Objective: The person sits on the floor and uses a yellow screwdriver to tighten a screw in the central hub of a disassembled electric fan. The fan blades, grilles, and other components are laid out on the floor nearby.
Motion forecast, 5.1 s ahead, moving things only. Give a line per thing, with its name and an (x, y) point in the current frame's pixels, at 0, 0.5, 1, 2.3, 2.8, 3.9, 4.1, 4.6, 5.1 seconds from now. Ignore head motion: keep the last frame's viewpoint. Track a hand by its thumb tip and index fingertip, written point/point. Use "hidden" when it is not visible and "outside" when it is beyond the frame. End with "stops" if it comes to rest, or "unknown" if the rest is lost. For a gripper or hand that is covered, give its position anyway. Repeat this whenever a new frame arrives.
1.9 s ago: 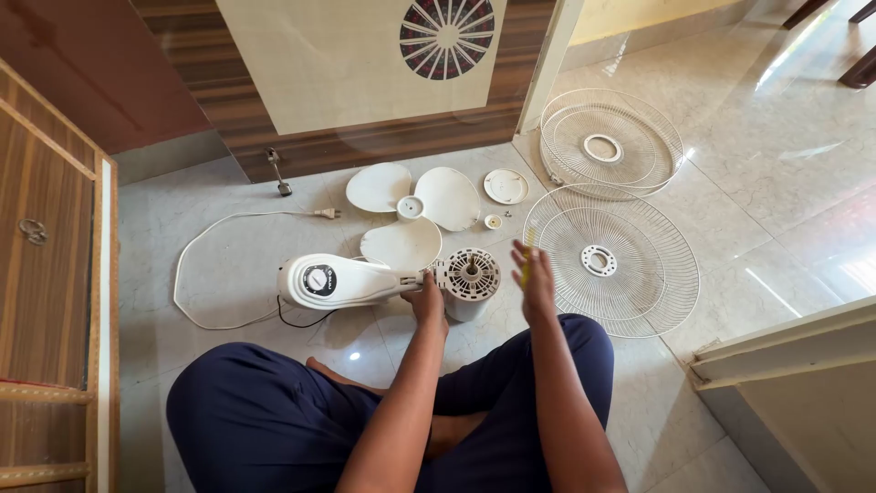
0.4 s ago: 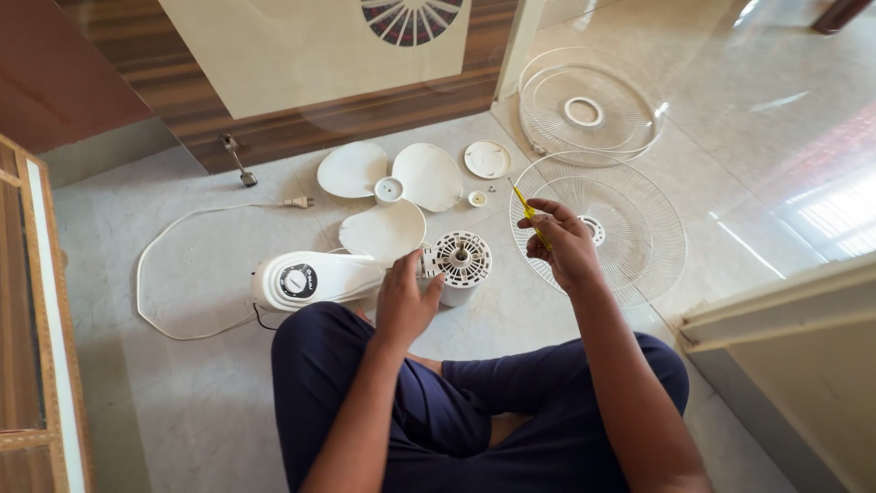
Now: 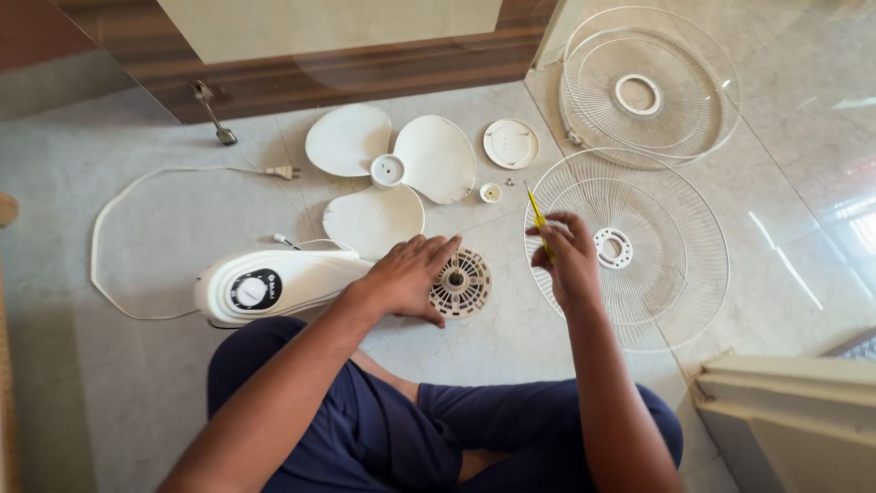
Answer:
yellow screwdriver: (539, 222) (527, 220) (551, 227) (564, 236) (517, 222) (506, 233) (504, 233) (495, 232) (486, 237)
left hand: (440, 332)/(456, 234) (446, 313)/(448, 226) (431, 294)/(432, 225) (438, 241)/(437, 218) (457, 268)/(461, 238) (457, 256)/(470, 241) (457, 255)/(471, 241) (469, 252)/(482, 236) (483, 251)/(484, 246)
right hand: (544, 229)/(548, 218) (540, 236)/(534, 227) (554, 235)/(540, 212) (571, 232)/(560, 225) (510, 226)/(515, 212) (497, 237)/(511, 227) (495, 237)/(508, 225) (494, 241)/(502, 203) (485, 249)/(490, 209)

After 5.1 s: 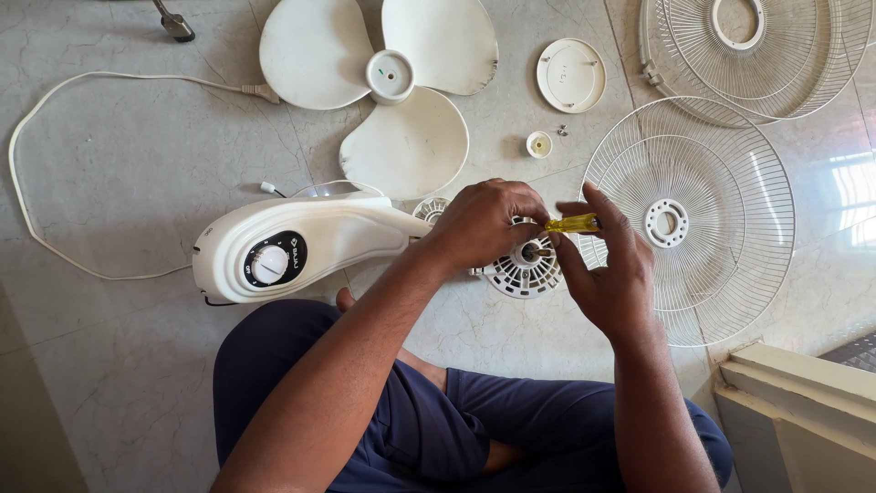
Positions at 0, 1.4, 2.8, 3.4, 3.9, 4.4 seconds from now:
yellow screwdriver: (564, 225) (569, 229) (561, 230) (614, 243) (589, 249) (590, 245)
left hand: (544, 234)/(545, 224) (542, 234)/(556, 196) (476, 201)/(471, 174) stops
right hand: (554, 237)/(587, 191) (565, 231)/(585, 217) (576, 234)/(582, 222) (633, 239)/(653, 229) (599, 244)/(624, 231) (594, 241)/(627, 231)

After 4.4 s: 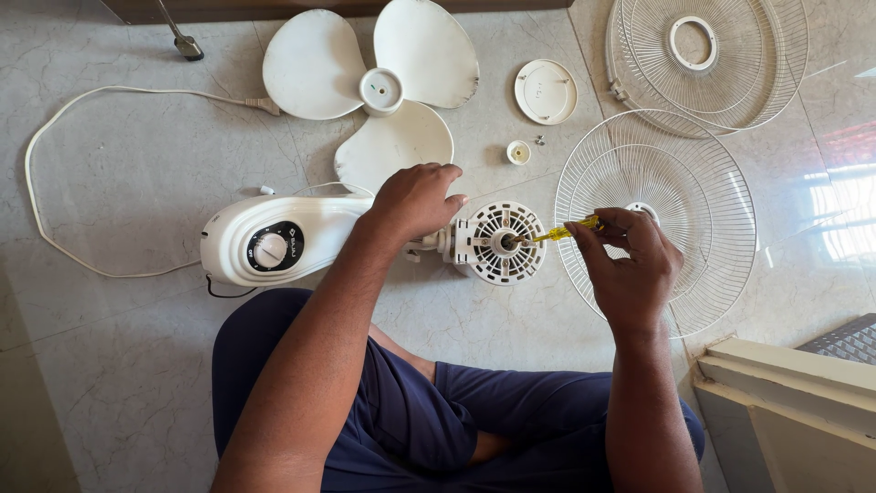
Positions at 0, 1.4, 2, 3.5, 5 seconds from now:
yellow screwdriver: (565, 230) (559, 231) (559, 237) (550, 241) (588, 230)
right hand: (568, 227)/(597, 216) (567, 227)/(580, 214) (555, 238)/(562, 219) (558, 232)/(550, 210) (583, 233)/(608, 203)

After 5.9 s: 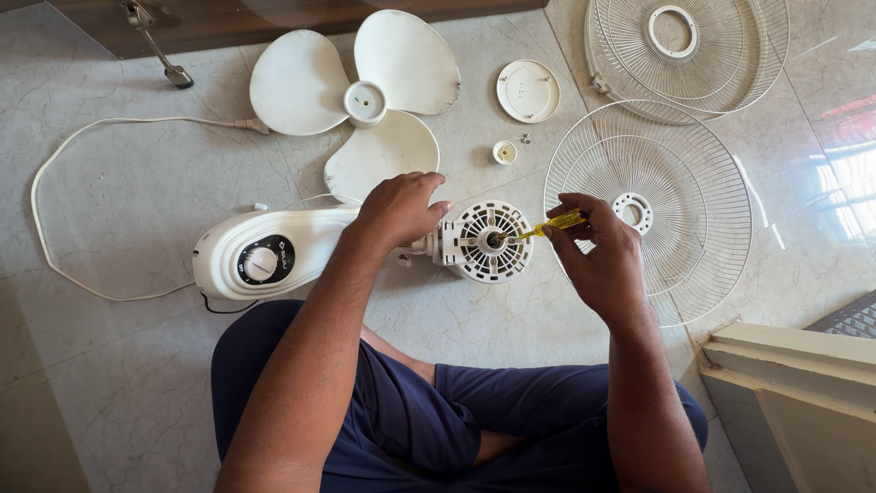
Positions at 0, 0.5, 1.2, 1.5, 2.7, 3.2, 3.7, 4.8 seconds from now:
yellow screwdriver: (553, 225) (554, 224) (547, 227) (536, 232) (531, 234) (531, 232) (533, 236) (527, 250)
left hand: (447, 206)/(438, 181) (446, 206)/(437, 181) (448, 206)/(439, 182) (484, 202)/(482, 178) (539, 247)/(541, 227) (516, 231)/(519, 198) (451, 154)/(444, 140) (462, 169)/(451, 149)
right hand: (548, 228)/(563, 198) (547, 228)/(565, 198) (542, 232)/(547, 198) (535, 242)/(535, 201) (552, 241)/(537, 223) (543, 240)/(540, 218) (553, 251)/(539, 237) (544, 256)/(538, 238)

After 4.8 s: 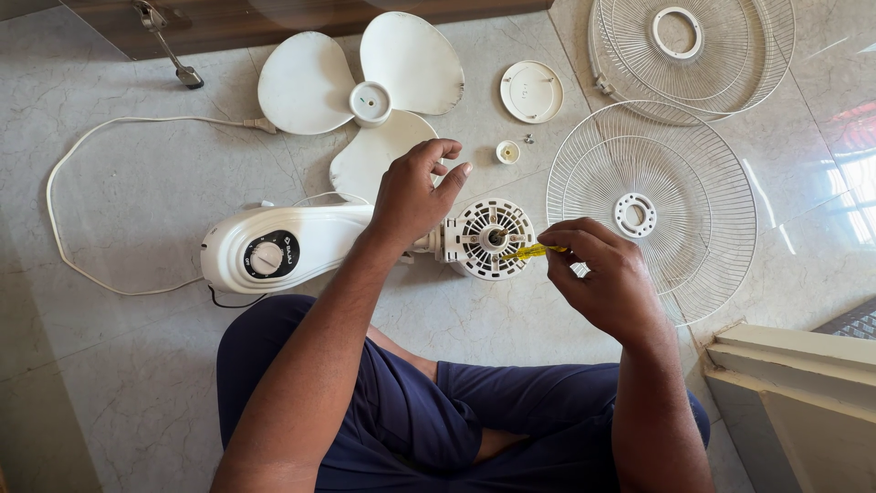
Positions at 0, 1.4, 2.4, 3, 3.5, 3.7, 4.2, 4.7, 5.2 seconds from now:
yellow screwdriver: (532, 251) (524, 252) (514, 255) (511, 242) (504, 239) (502, 237) (498, 240) (502, 235) (500, 233)
left hand: (469, 169)/(457, 149) (521, 273)/(513, 255) (476, 220)/(490, 199) (494, 265)/(504, 242) (493, 255)/(501, 238) (469, 210)/(470, 201) (471, 206)/(470, 191) (490, 254)/(498, 223) (500, 251)/(496, 228)
right hand: (549, 256)/(544, 239) (519, 262)/(537, 238) (544, 268)/(526, 273) (542, 245)/(532, 245) (504, 251)/(514, 221) (503, 246)/(511, 218) (500, 249)/(507, 221) (506, 242)/(510, 203) (502, 240)/(505, 214)

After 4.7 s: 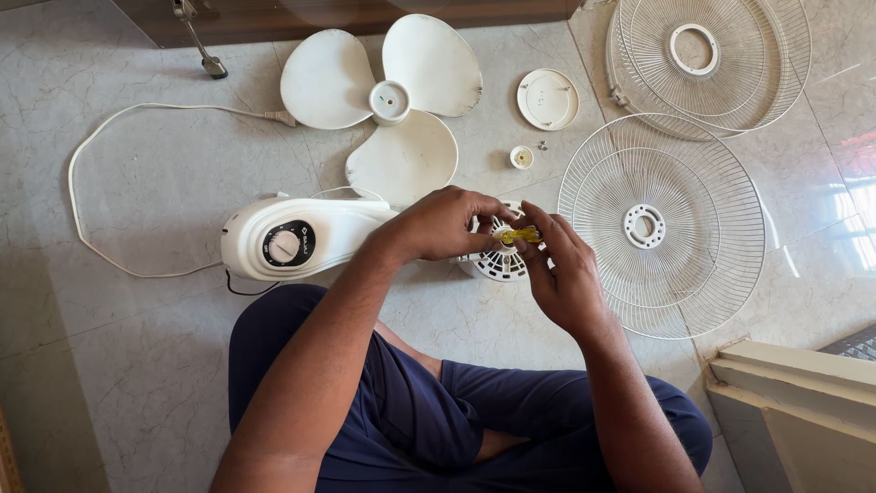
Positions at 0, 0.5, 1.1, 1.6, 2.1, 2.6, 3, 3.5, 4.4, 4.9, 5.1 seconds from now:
yellow screwdriver: (515, 236) (513, 233) (513, 235) (515, 234) (511, 236) (508, 238) (509, 241) (501, 242) (557, 238) stops
left hand: (501, 253)/(510, 224) (511, 252)/(508, 229) (421, 247)/(436, 239) stops
right hand: (518, 242)/(524, 204) (514, 240)/(519, 214) (519, 240)/(522, 219) (516, 240)/(530, 215) (510, 244)/(522, 213) (524, 243)/(516, 221) (527, 236)/(527, 225) (516, 247)/(517, 236) (582, 225)/(579, 215) (575, 227)/(572, 216) (573, 236)/(564, 219)

